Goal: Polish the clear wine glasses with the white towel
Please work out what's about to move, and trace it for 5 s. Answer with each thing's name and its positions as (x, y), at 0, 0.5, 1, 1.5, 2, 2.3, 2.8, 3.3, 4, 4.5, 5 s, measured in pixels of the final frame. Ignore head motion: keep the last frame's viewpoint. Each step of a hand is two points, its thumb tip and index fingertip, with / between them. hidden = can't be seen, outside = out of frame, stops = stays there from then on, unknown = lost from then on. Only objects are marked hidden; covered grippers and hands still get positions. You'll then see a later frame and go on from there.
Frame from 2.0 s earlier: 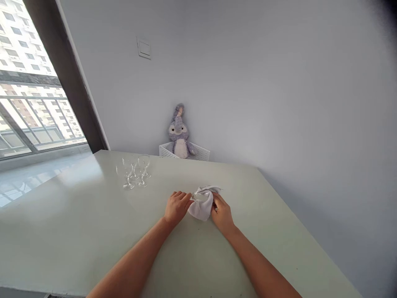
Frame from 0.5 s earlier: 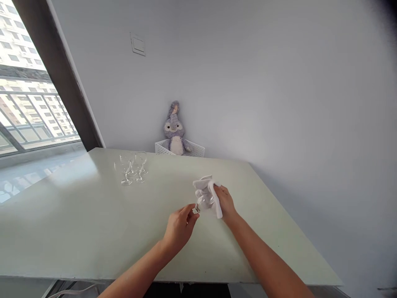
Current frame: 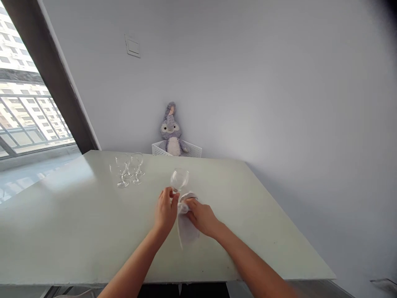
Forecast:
white towel: (187, 219) (183, 220) (183, 220) (183, 220) (183, 220) (183, 225) (200, 195) (186, 205) (188, 200) (189, 204) (191, 202)
clear wine glass: (179, 182) (210, 185) (239, 172) (243, 171) stops
clear wine glass: (133, 171) (133, 171) (133, 171) (133, 171) (133, 171) (135, 170) (173, 178) (183, 189) stops
left hand: (178, 194)/(176, 195) (194, 205)/(199, 190) (173, 201)/(178, 194) (155, 189)/(152, 185) (130, 171)/(133, 173) (126, 170)/(133, 169) (168, 178)/(167, 178) (185, 190)/(184, 183) (184, 190)/(183, 180) (186, 192)/(189, 185) (187, 193)/(189, 185)
right hand: (190, 214)/(185, 205) (198, 190)/(197, 193) (233, 174)/(234, 173) (241, 179)/(244, 177) (176, 212)/(176, 201) (173, 220)/(173, 212) (206, 184)/(203, 186) (185, 200)/(183, 196) (192, 194)/(185, 197) (193, 193)/(186, 198) unknown

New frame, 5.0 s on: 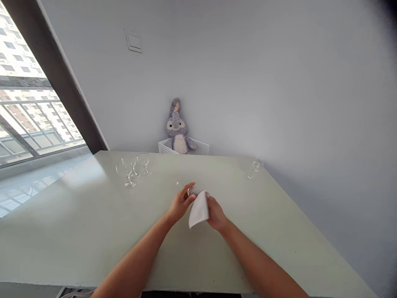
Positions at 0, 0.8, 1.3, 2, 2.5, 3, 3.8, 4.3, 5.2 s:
white towel: (199, 205) (202, 201) (212, 190) (209, 187) (201, 189) (199, 193) (204, 198) (205, 200) (196, 199)
clear wine glass: (190, 191) (198, 192) (194, 188) (206, 192) (193, 187) (187, 191) (204, 200) (241, 169) (242, 168)
left hand: (195, 195)/(196, 186) (194, 197)/(192, 185) (185, 194)/(186, 190) (197, 201)/(196, 200) (196, 204)/(201, 196) (191, 192)/(187, 185) (208, 214)/(198, 188) (197, 202)/(199, 194) (121, 181)/(129, 179)

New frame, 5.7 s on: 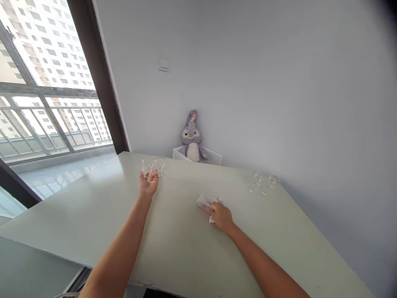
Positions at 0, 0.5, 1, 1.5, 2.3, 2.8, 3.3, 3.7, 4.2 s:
white towel: (208, 205) (213, 211) (210, 205) (213, 204) (204, 209) (209, 206) (227, 195) (212, 205) (211, 204)
clear wine glass: (149, 174) (199, 191) (203, 197) (204, 194) (202, 195) (209, 195) (204, 187) (211, 201) (215, 192)
left hand: (143, 172)/(149, 172) (199, 189)/(198, 184) (207, 202)/(208, 190) (202, 198)/(207, 189) (201, 196)/(206, 193) (201, 197)/(203, 193) (194, 194)/(195, 194) (207, 207)/(206, 210) (203, 207)/(209, 205)
right hand: (210, 205)/(210, 210) (217, 198)/(211, 193) (211, 203)/(207, 203) (213, 201)/(207, 201) (206, 207)/(204, 208) (211, 208)/(208, 209) (227, 197)/(223, 190) (213, 209)/(209, 199) (210, 202)/(206, 200)

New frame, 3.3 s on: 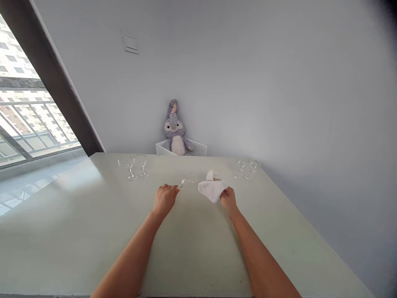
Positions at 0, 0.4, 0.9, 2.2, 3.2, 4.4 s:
white towel: (212, 188) (198, 200) (197, 199) (192, 224) (192, 224) (201, 201)
clear wine glass: (188, 183) (197, 196) (200, 186) (253, 174) (257, 176) (257, 176)
clear wine glass: (141, 166) (141, 166) (141, 166) (141, 166) (141, 166) (191, 194)
left hand: (180, 190)/(181, 190) (193, 202)/(193, 205) (190, 202)/(196, 199) (202, 212)/(206, 202) (140, 170)/(144, 169) (191, 192)/(188, 189)
right hand: (213, 189)/(208, 182) (201, 202)/(195, 193) (196, 196)/(192, 195) (248, 182)/(247, 180) (217, 202)/(212, 200) (215, 192)/(210, 190)

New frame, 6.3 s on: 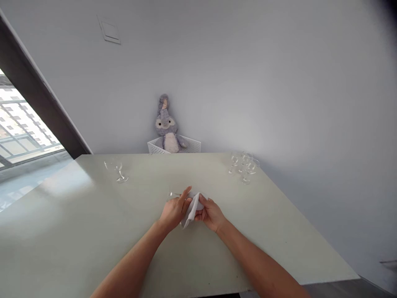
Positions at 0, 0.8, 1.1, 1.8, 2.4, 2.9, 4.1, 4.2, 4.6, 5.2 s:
white towel: (192, 209) (200, 197) (206, 187) (199, 191) (198, 202) (191, 205) (188, 209) (188, 209) (188, 209) (188, 217)
clear wine glass: (185, 199) (193, 191) (187, 184) (196, 188) (186, 194) (163, 182) (235, 167) stops
left hand: (189, 199)/(191, 189) (182, 194)/(186, 188) (177, 192)/(180, 189) (185, 197)/(188, 190) (188, 198)/(182, 181) (169, 186)/(153, 176) (204, 220)/(209, 202) (203, 220)/(209, 202) (205, 220)/(211, 207) (127, 180)/(129, 178)
right hand: (199, 194)/(192, 200) (203, 198)/(199, 193) (202, 201)/(196, 188) (207, 189)/(200, 188) (199, 203)/(196, 202) (195, 211)/(191, 196) (233, 175)/(231, 179) (233, 175)/(231, 179) (235, 174)/(234, 178) (194, 210)/(199, 213)

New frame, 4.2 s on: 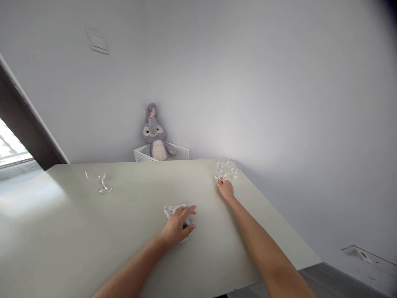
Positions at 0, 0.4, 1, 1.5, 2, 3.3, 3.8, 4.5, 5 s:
white towel: (177, 215) (177, 215) (177, 225) (179, 224) (195, 223) (177, 219) (177, 218) (181, 220) (187, 208)
clear wine glass: (98, 179) (98, 179) (98, 179) (97, 181) (159, 184) (174, 205) (175, 201) (174, 201) (185, 196)
left hand: (192, 226)/(197, 207) (193, 226)/(199, 213) (112, 191)/(113, 189) (82, 184)/(95, 179) (155, 178)/(157, 178) (173, 198)/(182, 195) (173, 197)/(182, 194) (180, 204)/(183, 193) (177, 202)/(178, 192)
right hand: (219, 180)/(218, 184) (221, 179)/(220, 183) (183, 216)/(188, 219) (186, 225)/(190, 220) (196, 199)/(195, 203) (174, 220)/(175, 220) (178, 211)/(177, 215) (186, 203)/(182, 210) (193, 195)/(191, 199)

